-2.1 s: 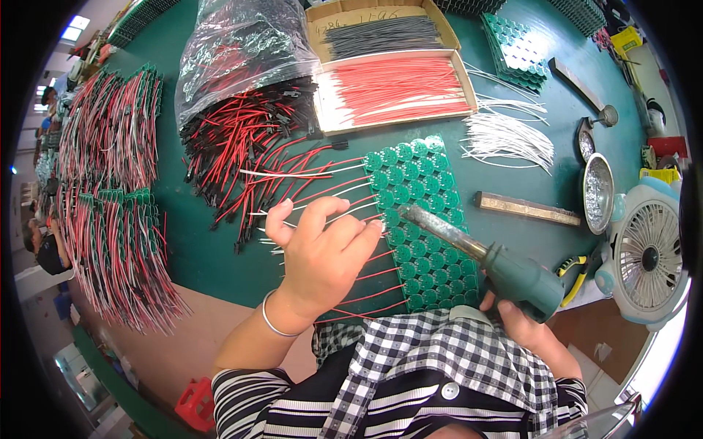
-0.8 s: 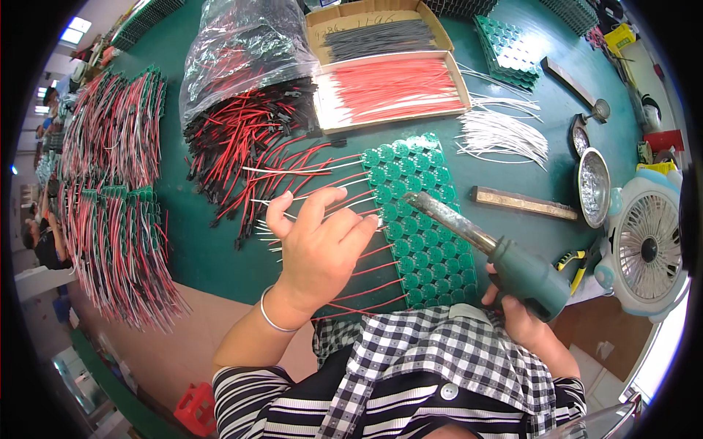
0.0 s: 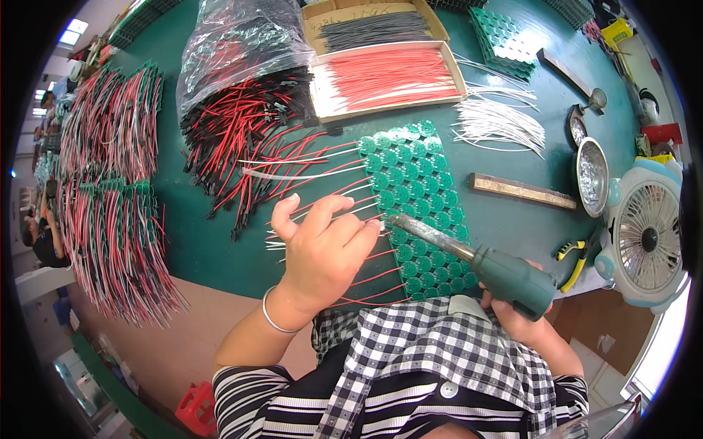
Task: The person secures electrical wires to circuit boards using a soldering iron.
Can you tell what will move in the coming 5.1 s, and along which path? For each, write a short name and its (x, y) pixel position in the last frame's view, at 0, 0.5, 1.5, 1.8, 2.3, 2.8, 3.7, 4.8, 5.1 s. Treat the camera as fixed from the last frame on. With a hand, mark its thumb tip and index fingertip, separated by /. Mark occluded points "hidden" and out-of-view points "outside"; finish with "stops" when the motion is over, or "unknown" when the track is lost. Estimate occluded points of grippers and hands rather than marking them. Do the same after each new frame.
green soldering gun: (499, 273) (515, 275) (497, 289) (494, 289) (508, 296) (505, 305) (501, 307) (497, 316) (509, 320)
small bunch of white wires: (276, 241) (278, 247) (282, 258) (284, 255) (283, 255) (285, 268) (288, 267) (294, 278) (294, 277)
right hand: (488, 301)/(482, 280) (493, 297)/(487, 285) (486, 314)/(480, 307) (484, 316)/(478, 302) (490, 318)/(485, 310) (492, 323)/(486, 316) (485, 325)/(481, 319) (490, 336)/(483, 323) (493, 336)/(486, 323)

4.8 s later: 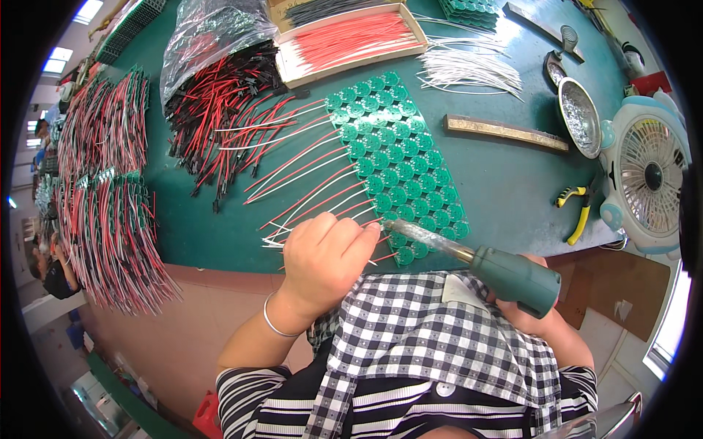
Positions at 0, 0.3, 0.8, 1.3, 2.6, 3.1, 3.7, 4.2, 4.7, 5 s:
green soldering gun: (500, 272) (514, 275) (526, 277) (509, 285) (525, 285) (512, 290) (522, 288) (536, 262) (592, 225) (618, 239)
small bunch of white wires: (275, 244) (275, 243) (274, 245) (285, 259) (289, 277) (294, 281) (293, 280) (297, 279) (382, 51) (498, 94)
left hand: (362, 234)/(373, 229) (362, 236)/(373, 229) (362, 243)/(375, 232) (371, 251)/(381, 248) (371, 269)/(386, 260) (372, 271)/(385, 263) (371, 268)/(385, 259) (375, 273)/(386, 264) (372, 66)/(377, 53) (485, 88)/(491, 76)
right hand: (495, 296)/(486, 283) (498, 293)/(489, 281) (512, 296)/(503, 285) (503, 301)/(495, 297) (513, 308)/(506, 292) (506, 314)/(499, 298) (507, 311)/(501, 295) (522, 294)/(510, 265) (579, 260)/(570, 224) (606, 269)/(599, 238)

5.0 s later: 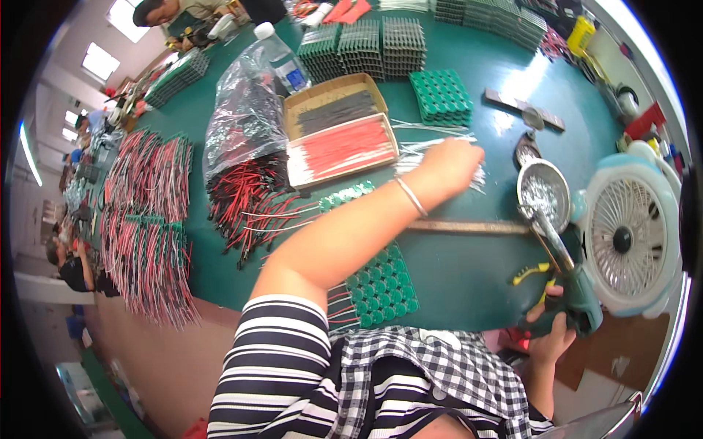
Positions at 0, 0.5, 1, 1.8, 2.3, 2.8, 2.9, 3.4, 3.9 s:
green soldering gun: (573, 288) (573, 256) (562, 261) (538, 176) (479, 136) (615, 105) (602, 187) (475, 278) (460, 284)
small bunch of black wires: hidden hidden (368, 112) (421, 208) (375, 231) (318, 248) (308, 251) (263, 264) (264, 262)
left hand: (466, 172)/(473, 161) (352, 110)/(355, 104) (366, 119)/(361, 114) (403, 215)/(417, 202) (370, 240)/(372, 229) (313, 235)/(321, 230) (320, 237)/(329, 231) (330, 250)/(339, 242) (331, 249)/(340, 241)
right hand: (560, 313)/(557, 287) (562, 287)/(555, 258) (553, 290)/(546, 262) (516, 220)/(517, 192) (483, 192)/(487, 152) (623, 200)/(628, 155) (597, 231)/(594, 190) (460, 308)/(453, 287) (449, 311)/(445, 285)

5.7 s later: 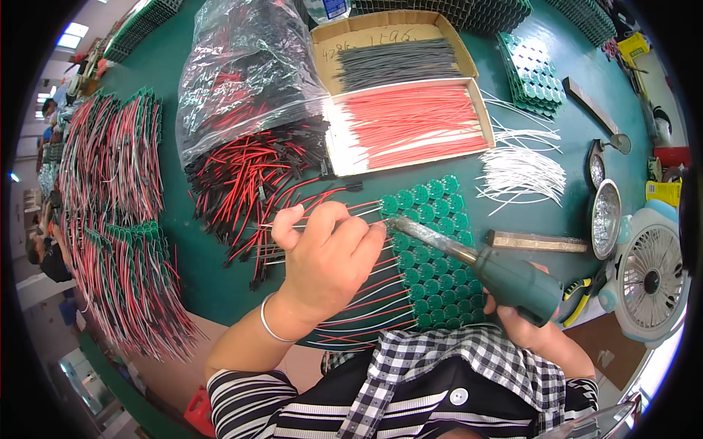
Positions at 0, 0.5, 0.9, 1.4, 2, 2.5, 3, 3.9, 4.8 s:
green soldering gun: (503, 277) (523, 277) (511, 287) (501, 285) (516, 282) (507, 292) (492, 289) (503, 296) (511, 295)
small bunch of black wires: (276, 257) (277, 257) (277, 266) (282, 266) (283, 264) (285, 276) (287, 274) (293, 286) (296, 283)
left hand: (367, 240)/(378, 229) (366, 237)/(378, 227) (364, 245)/(376, 238) (371, 247)/(380, 239) (370, 244)/(381, 237) (374, 255)/(383, 249) (374, 254)/(383, 247) (375, 262)/(387, 259) (379, 258)/(389, 255)
right hand: (496, 300)/(489, 290) (507, 300)/(498, 291) (495, 311)/(490, 301) (489, 313)/(483, 294) (500, 304)/(493, 294) (494, 318)/(489, 291) (489, 313)/(484, 294) (489, 319)/(486, 309) (493, 316)/(489, 305)

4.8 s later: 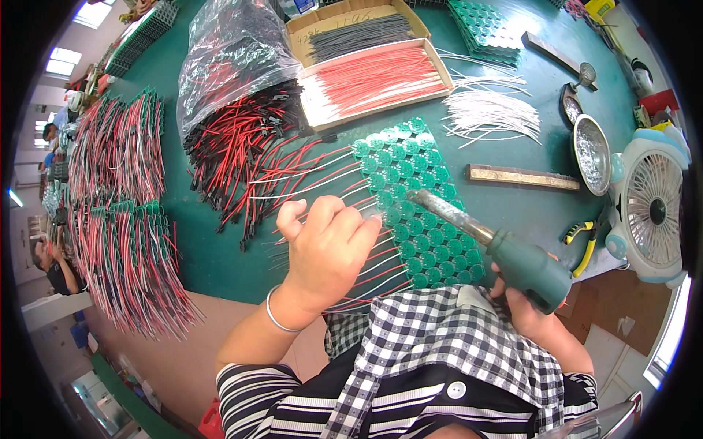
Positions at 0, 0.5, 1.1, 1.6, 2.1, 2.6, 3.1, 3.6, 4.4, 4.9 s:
green soldering gun: (516, 261) (514, 268) (497, 269) (543, 256) (607, 232) (508, 278) (500, 275) (529, 265) (511, 270) (506, 268)
small bunch of black wires: (280, 256) (287, 267) (292, 266) (293, 265) (290, 274) (304, 275) (306, 270) (304, 266) (311, 268) (312, 266)
left hand: (365, 229)/(375, 223) (371, 238)/(383, 233) (373, 237)/(383, 232) (373, 236)/(383, 229) (371, 244)/(378, 238) (378, 247)/(391, 242) (381, 244)/(389, 238) (379, 241)/(389, 236) (383, 249)/(396, 246) (385, 248)/(396, 244)
right hand: (500, 289)/(494, 276) (500, 300)/(495, 290) (491, 301)/(484, 282) (526, 283)/(522, 261) (586, 256)/(589, 235) (497, 301)/(490, 292) (495, 296)/(489, 285) (513, 289)/(510, 271) (503, 299)/(497, 280) (501, 297)/(495, 277)

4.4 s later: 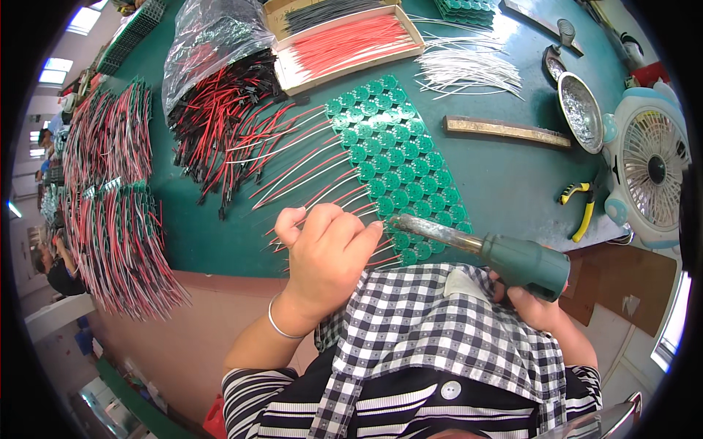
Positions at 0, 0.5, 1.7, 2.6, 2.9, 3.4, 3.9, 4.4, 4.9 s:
green soldering gun: (510, 259) (504, 257) (622, 186) (524, 242) (534, 256) (514, 268) (506, 268) (541, 234) (551, 202)
small bunch of black wires: (281, 252) (282, 251) (282, 240) (281, 250) (280, 260) (292, 261) (292, 259) (292, 259) hidden
left hand: (361, 233)/(376, 230) (364, 232)/(376, 228) (360, 226)/(373, 220) (360, 231)/(373, 224) (359, 241)/(372, 234) (371, 242)/(373, 245) (370, 243)/(373, 246) (370, 243)/(371, 244) (366, 182)/(364, 162)
right hand: (502, 293)/(494, 271) (500, 291)/(492, 268) (610, 204)/(609, 190) (509, 279)/(499, 254) (524, 289)/(509, 262) (503, 292)/(495, 277) (498, 291)/(493, 276) (537, 269)/(524, 227) (547, 231)/(529, 211)

